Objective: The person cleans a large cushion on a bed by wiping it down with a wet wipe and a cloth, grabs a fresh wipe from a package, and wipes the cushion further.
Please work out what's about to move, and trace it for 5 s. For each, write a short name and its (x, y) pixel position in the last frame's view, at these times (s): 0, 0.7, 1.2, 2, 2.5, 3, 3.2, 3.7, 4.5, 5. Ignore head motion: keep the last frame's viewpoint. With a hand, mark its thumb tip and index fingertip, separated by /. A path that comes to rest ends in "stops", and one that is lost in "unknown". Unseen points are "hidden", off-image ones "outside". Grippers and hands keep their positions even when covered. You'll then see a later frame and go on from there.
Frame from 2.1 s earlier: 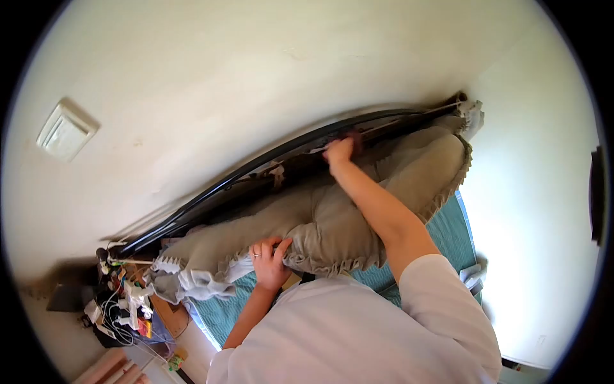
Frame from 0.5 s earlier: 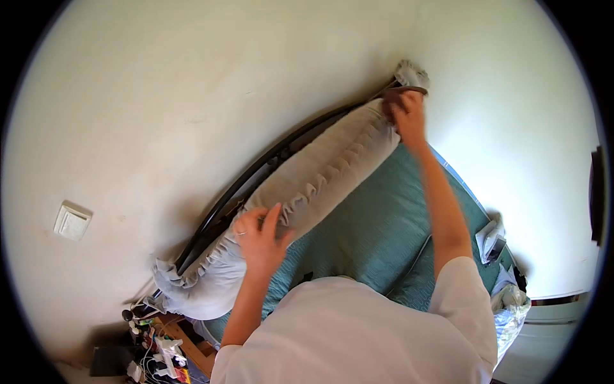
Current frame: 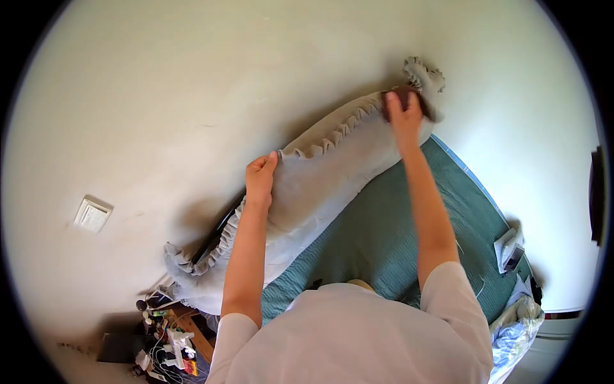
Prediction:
large grey ruffled cushion: (312, 182) (310, 179) (307, 189) (296, 202) (291, 204) (286, 217) (292, 216) (297, 218) (286, 216) (286, 216)
brown cloth: (403, 100) (404, 90) (315, 155) (298, 145) (247, 198) (211, 209) (190, 246) (203, 248) (280, 200) (263, 232)
left hand: (276, 155)/(280, 162) (272, 152)/(265, 152) (296, 136)/(301, 151) (234, 238)/(227, 243) (225, 237)/(224, 239) (172, 259)/(166, 258) (160, 260)/(167, 256) (158, 256)/(171, 252) (222, 355)/(214, 355) (217, 352)/(209, 350)
right hand: (381, 102)/(385, 100) (404, 87)/(407, 83) (306, 143)/(310, 134) (305, 156)/(307, 153) (261, 193)/(261, 189) (214, 221)/(213, 210) (193, 264)/(189, 246) (204, 227)/(200, 229) (272, 202)/(283, 195) (248, 241)/(259, 233)

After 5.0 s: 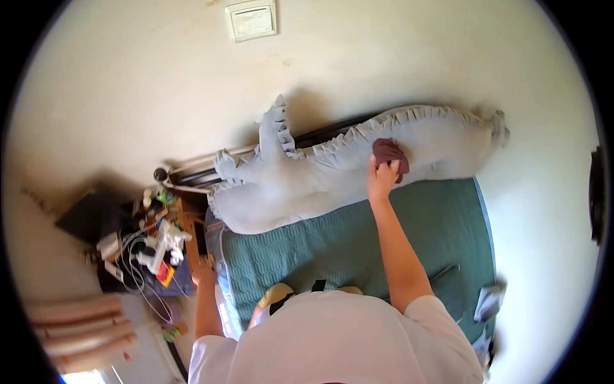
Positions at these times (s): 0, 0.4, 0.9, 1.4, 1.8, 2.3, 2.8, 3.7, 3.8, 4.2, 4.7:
brown cloth: (390, 156) (338, 175) (373, 283) (347, 282) (351, 306) (313, 312) (278, 348) (228, 330) (223, 329) (222, 338) (220, 363)
crumpled white wipe: (177, 242) (177, 242) (177, 242) (177, 242) (177, 242) (177, 242) (175, 242) (140, 298) (137, 298) (150, 271) (141, 284)
left hand: (216, 270)/(206, 265) (217, 274)/(211, 266) (209, 280)/(199, 276) (196, 284)/(193, 279) (192, 284)/(190, 284) (198, 286)/(192, 284) (180, 263)/(178, 255) (140, 302)/(136, 292) (137, 301)/(134, 294) (161, 277)/(162, 272) (178, 346)/(176, 337)
right hand: (373, 155)/(379, 156) (326, 182)/(334, 185) (379, 281)/(373, 275) (356, 281)/(350, 275) (366, 295)/(361, 289) (329, 309)/(325, 303) (292, 354)/(292, 346) (235, 331)/(239, 324) (229, 330)/(232, 322) (227, 339)/(232, 332) (220, 359)/(223, 353)

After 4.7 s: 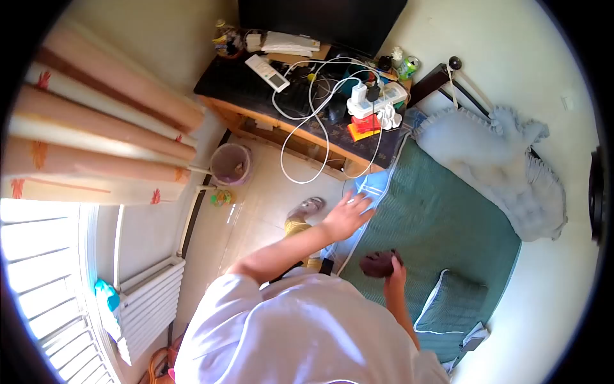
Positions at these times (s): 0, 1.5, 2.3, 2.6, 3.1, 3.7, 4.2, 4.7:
brown cloth: (379, 263) hidden (120, 318) (123, 312) (122, 313) (124, 309) (107, 326) (89, 310)
white and teal wet wipe pack: (107, 305) (104, 325) (105, 324) (105, 323) (106, 328) (105, 328) (104, 333) (95, 335)
white wet wipe: hidden hidden hidden hidden hidden hidden (94, 324) (78, 303)
left hand: (357, 219)/(369, 206) (100, 318)/(97, 320) (102, 318)/(104, 319) (104, 319)/(107, 320) (105, 320)/(107, 321) (105, 320)/(107, 321) (103, 319)/(106, 320) (100, 317)/(93, 320)
right hand: (395, 257)/(392, 251) (115, 319)/(108, 318) (105, 316)/(106, 314) (106, 312)/(107, 310) (105, 314)/(105, 312) (108, 310)/(108, 307) (85, 316)/(87, 316) (63, 289)/(68, 291)

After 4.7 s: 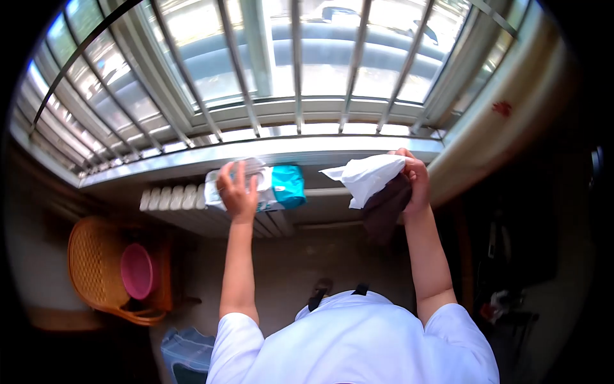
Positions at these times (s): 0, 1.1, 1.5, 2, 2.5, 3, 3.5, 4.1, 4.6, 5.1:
brown cloth: (386, 209) (485, 348) (480, 380) outside (485, 370) (474, 360) (470, 369) outside hidden hidden
white and teal wet wipe pack: (256, 187) (467, 294) hidden hidden hidden hidden hidden hidden hidden hidden
white wet wipe: (369, 176) (515, 320) (501, 369) outside (496, 362) (489, 337) (483, 335) (495, 360) hidden hidden
white wet wipe: hidden hidden (508, 354) (514, 355) (487, 360) (495, 335) (492, 329) (486, 329) stops
left hand: (257, 178)/(246, 164) (511, 326)/(512, 319) (516, 350)/(514, 353) (526, 350)/(523, 353) (491, 358)/(488, 358) (492, 338)/(491, 333) (487, 332)/(485, 331) (492, 363)/(491, 360) unknown
right hand: (407, 158)/(404, 166) (495, 331)/(502, 333) (495, 371)/(492, 371) outside (494, 368)/(493, 364) (480, 363)/(478, 360) (474, 372)/(473, 369) outside unknown

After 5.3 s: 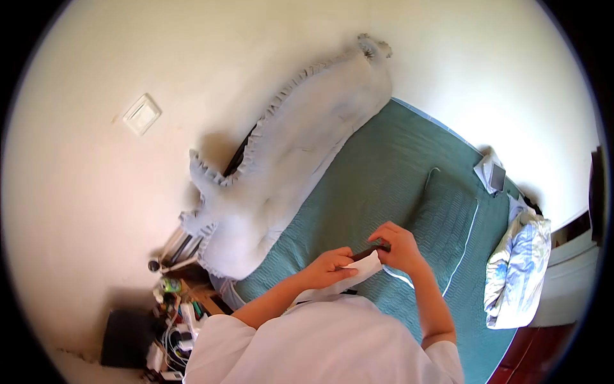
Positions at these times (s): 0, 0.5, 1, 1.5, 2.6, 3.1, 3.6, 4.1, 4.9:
large grey ruffled cushion: (288, 154) (288, 154) (288, 154) (288, 154) (288, 154) (288, 154) (288, 154) (338, 80) (335, 93)
brown cloth: (367, 252) (276, 165) (307, 145) (336, 126) (285, 57) (351, 70) (366, 32) (320, 66) (391, 65)
white wet wipe: (353, 275) (302, 163) (323, 157) (382, 133) (374, 77) (402, 63) (401, 63) (384, 53) (361, 46)
left hand: (354, 271)/(353, 269) (295, 165)/(305, 166) (321, 156)/(322, 150) (339, 133)/(333, 119) (283, 57)/(276, 55) (313, 44)/(319, 44) (356, 26)/(358, 34) (356, 51)/(348, 44) (360, 43)/(356, 39)
right hand: (377, 251)/(372, 240) (325, 180)/(325, 178) (328, 160)/(332, 157) (394, 116)/(388, 116) (388, 70)/(381, 67) (403, 58)/(398, 56) (406, 57)/(400, 56) (382, 52)/(383, 49) (363, 48)/(361, 47)

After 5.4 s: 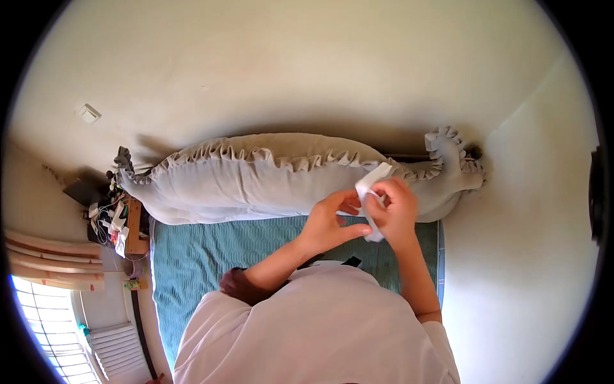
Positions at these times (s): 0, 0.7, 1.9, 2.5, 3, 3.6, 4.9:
brown cloth: (242, 285) (224, 272) (225, 253) (231, 253) (231, 248) (230, 247) (226, 240)
white wet wipe: (371, 195) (379, 172) (301, 158) (347, 147) (301, 145) (319, 157) (328, 128)
left hand: (359, 213)/(358, 199) (286, 159)/(284, 152) (265, 131)/(273, 139) (267, 127)/(274, 131) (290, 136)/(291, 137) (282, 131)/(285, 133) (288, 130)/(292, 135)
right hand: (369, 198)/(374, 194) (375, 172)/(378, 158) (294, 151)/(302, 147) (343, 132)/(349, 127) (312, 148)/(313, 130) (322, 145)/(324, 137) (325, 137)/(324, 127)

